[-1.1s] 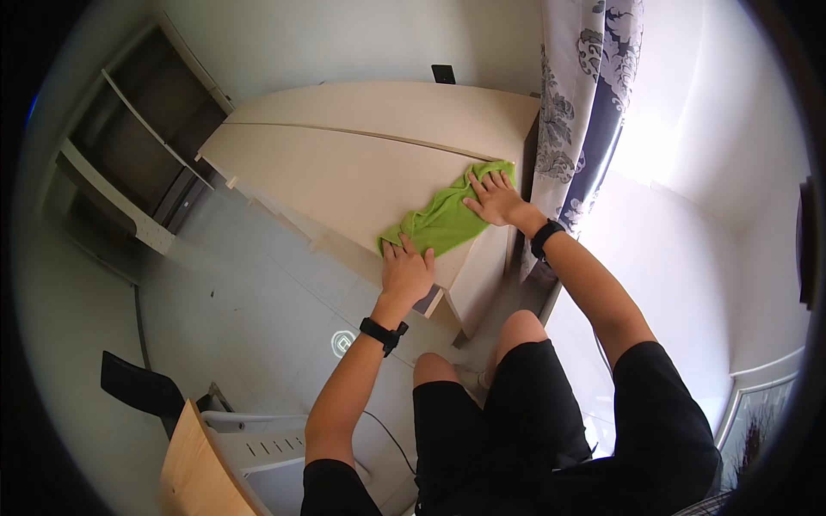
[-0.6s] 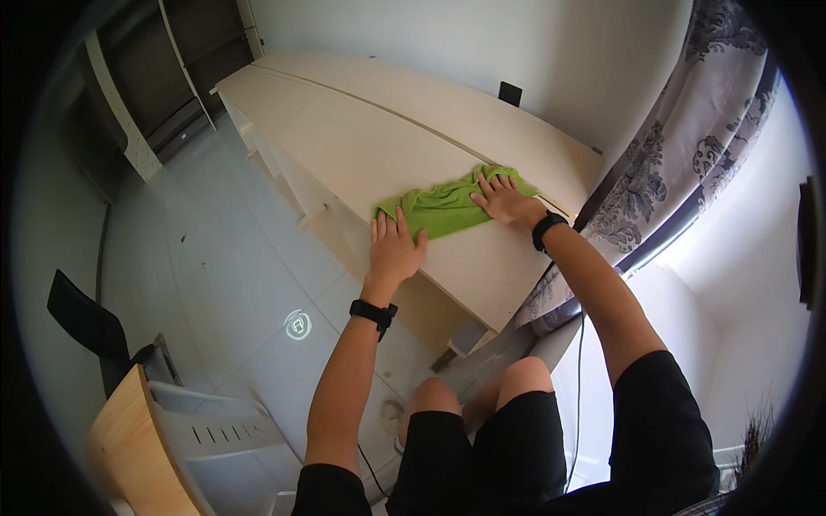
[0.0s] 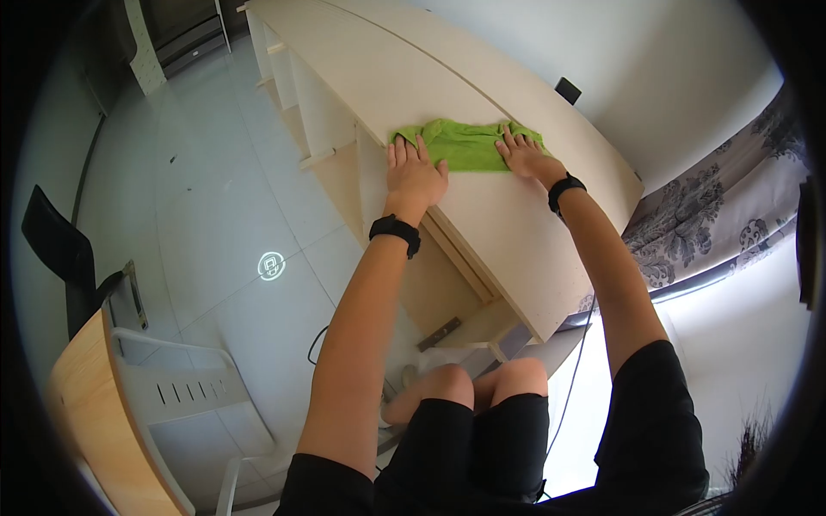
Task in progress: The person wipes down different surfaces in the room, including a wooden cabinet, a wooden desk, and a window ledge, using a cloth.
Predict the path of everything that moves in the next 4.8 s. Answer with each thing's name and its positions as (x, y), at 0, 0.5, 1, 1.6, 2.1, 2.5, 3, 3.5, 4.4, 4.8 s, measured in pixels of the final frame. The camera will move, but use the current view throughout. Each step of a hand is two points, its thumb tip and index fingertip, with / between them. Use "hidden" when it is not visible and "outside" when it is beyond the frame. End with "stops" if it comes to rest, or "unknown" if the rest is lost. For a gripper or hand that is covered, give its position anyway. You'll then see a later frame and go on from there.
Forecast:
green cleaning cloth: (465, 146) (511, 204) (577, 288) (558, 235) (558, 205) (584, 197) (583, 228) (549, 269) (457, 163) (445, 127)
left hand: (442, 164)/(414, 139) (509, 250)/(488, 210) (564, 350)/(558, 308) (532, 249)/(503, 209) (539, 192)/(508, 162) (564, 195)/(560, 174) (556, 233)/(553, 202) (524, 281)/(520, 241) (436, 162)/(408, 138) (422, 131)/(392, 110)
right hand: (497, 147)/(505, 130) (520, 203)/(524, 174) (580, 273)/(583, 242) (587, 242)/(594, 220) (581, 224)/(585, 203) (589, 226)/(594, 211) (593, 260)/(595, 243) (552, 303)/(554, 276) (472, 184)/(481, 147) (468, 133)/(484, 112)

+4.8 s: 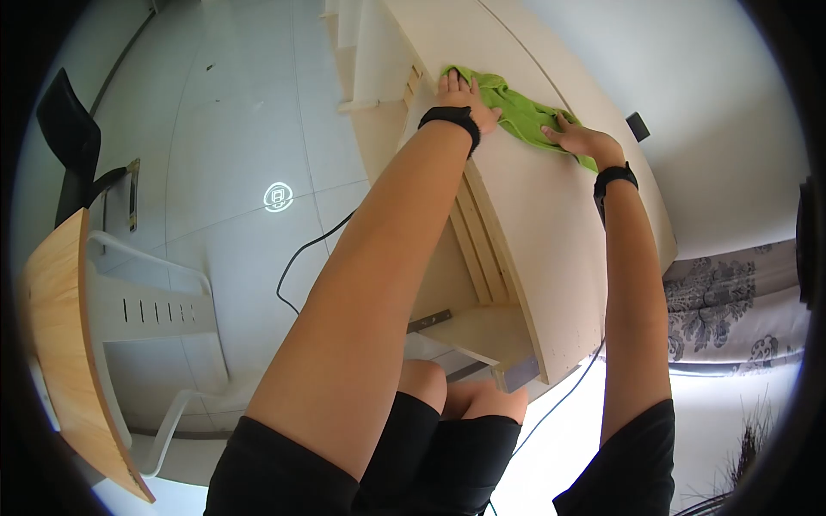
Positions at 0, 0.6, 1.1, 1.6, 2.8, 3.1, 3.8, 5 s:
green cleaning cloth: (520, 115) (546, 152) (572, 296) (584, 506) (538, 484) (530, 476) (544, 452) (596, 402)
left hand: (496, 110)/(469, 76) (545, 182)/(524, 143) (563, 343)/(548, 293) (525, 504)/(551, 495) (575, 424)/(574, 419) (549, 439)/(553, 436) (526, 435)/(543, 417) (592, 386)/(605, 375)
right hand: (543, 131)/(563, 116) (558, 163)/(560, 137) (573, 304)/(585, 265) (601, 515)/(609, 510) (561, 511)/(566, 504) (534, 497)/(545, 487) (537, 473)/(549, 458) (596, 414)/(602, 403)

